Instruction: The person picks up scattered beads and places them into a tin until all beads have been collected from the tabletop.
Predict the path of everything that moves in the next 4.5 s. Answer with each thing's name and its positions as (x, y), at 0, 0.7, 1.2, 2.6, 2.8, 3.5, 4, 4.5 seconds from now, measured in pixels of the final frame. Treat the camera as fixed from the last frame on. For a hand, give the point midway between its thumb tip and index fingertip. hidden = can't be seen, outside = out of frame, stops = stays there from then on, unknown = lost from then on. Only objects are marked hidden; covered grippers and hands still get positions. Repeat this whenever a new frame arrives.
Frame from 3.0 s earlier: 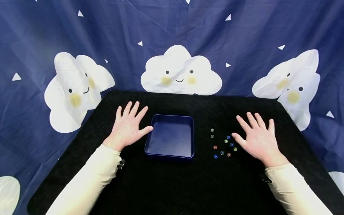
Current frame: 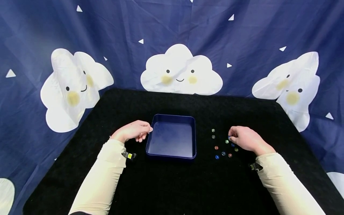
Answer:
blue glass bead: (230, 138) (229, 138) (227, 135) (200, 139) (196, 144) (181, 133) stops
right hand: (230, 139) (230, 139) (227, 136) (200, 140) (196, 144) (196, 145) (204, 140) (210, 137)

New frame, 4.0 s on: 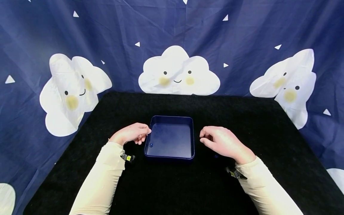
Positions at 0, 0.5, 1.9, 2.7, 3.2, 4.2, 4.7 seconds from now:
green glass bead: hidden hidden (226, 141) (226, 142) (225, 139) (222, 133) (215, 132)
right hand: (201, 140) (208, 136) (226, 140) (226, 143) (226, 141) (222, 134) (215, 133)

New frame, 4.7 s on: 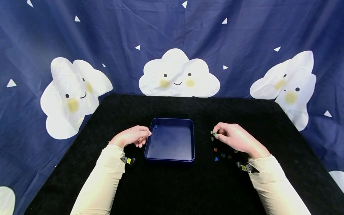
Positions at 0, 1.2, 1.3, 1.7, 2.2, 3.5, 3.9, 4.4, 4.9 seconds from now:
green glass bead: (215, 134) (193, 148) (193, 148) (192, 148) (160, 126) stops
right hand: (215, 135) (193, 148) (192, 149) (192, 150) (194, 148) (206, 140) (211, 138) (213, 144) (215, 148)

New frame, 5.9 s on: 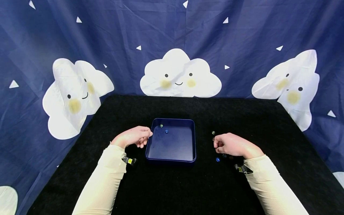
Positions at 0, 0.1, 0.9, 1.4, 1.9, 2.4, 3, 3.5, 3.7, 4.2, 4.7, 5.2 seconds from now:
red glass bead: (217, 150) (217, 150) (216, 147) (213, 144) (210, 144) (201, 147) (194, 151) (195, 153) (160, 131) stops
right hand: (217, 150) (217, 150) (216, 147) (214, 145) (209, 145) (200, 148) (193, 151) (193, 151) (194, 150) (198, 148) (204, 143) (208, 143)

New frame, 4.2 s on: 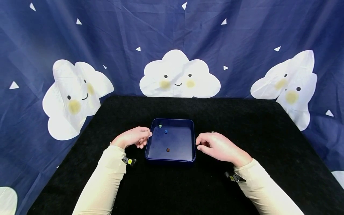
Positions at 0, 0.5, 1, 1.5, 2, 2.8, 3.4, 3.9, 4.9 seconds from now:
blue glass bead: (233, 147) (233, 147) (233, 147) (233, 147) (233, 147) (233, 147) (233, 147) (231, 147) (226, 138)
right hand: (197, 147) (203, 143) (207, 142) (213, 140) (224, 136) (232, 143) (234, 148) (232, 147) (226, 140)

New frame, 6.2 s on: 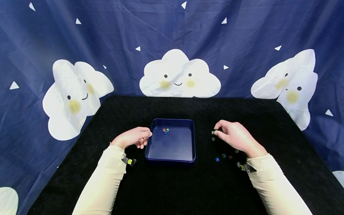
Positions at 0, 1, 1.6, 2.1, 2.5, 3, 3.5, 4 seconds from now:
blue glass bead: (216, 130) (198, 142) (193, 146) (160, 130) stops
right hand: (215, 132) (197, 143) (192, 148) (198, 142) (206, 137) (210, 140) (217, 137) (214, 143)

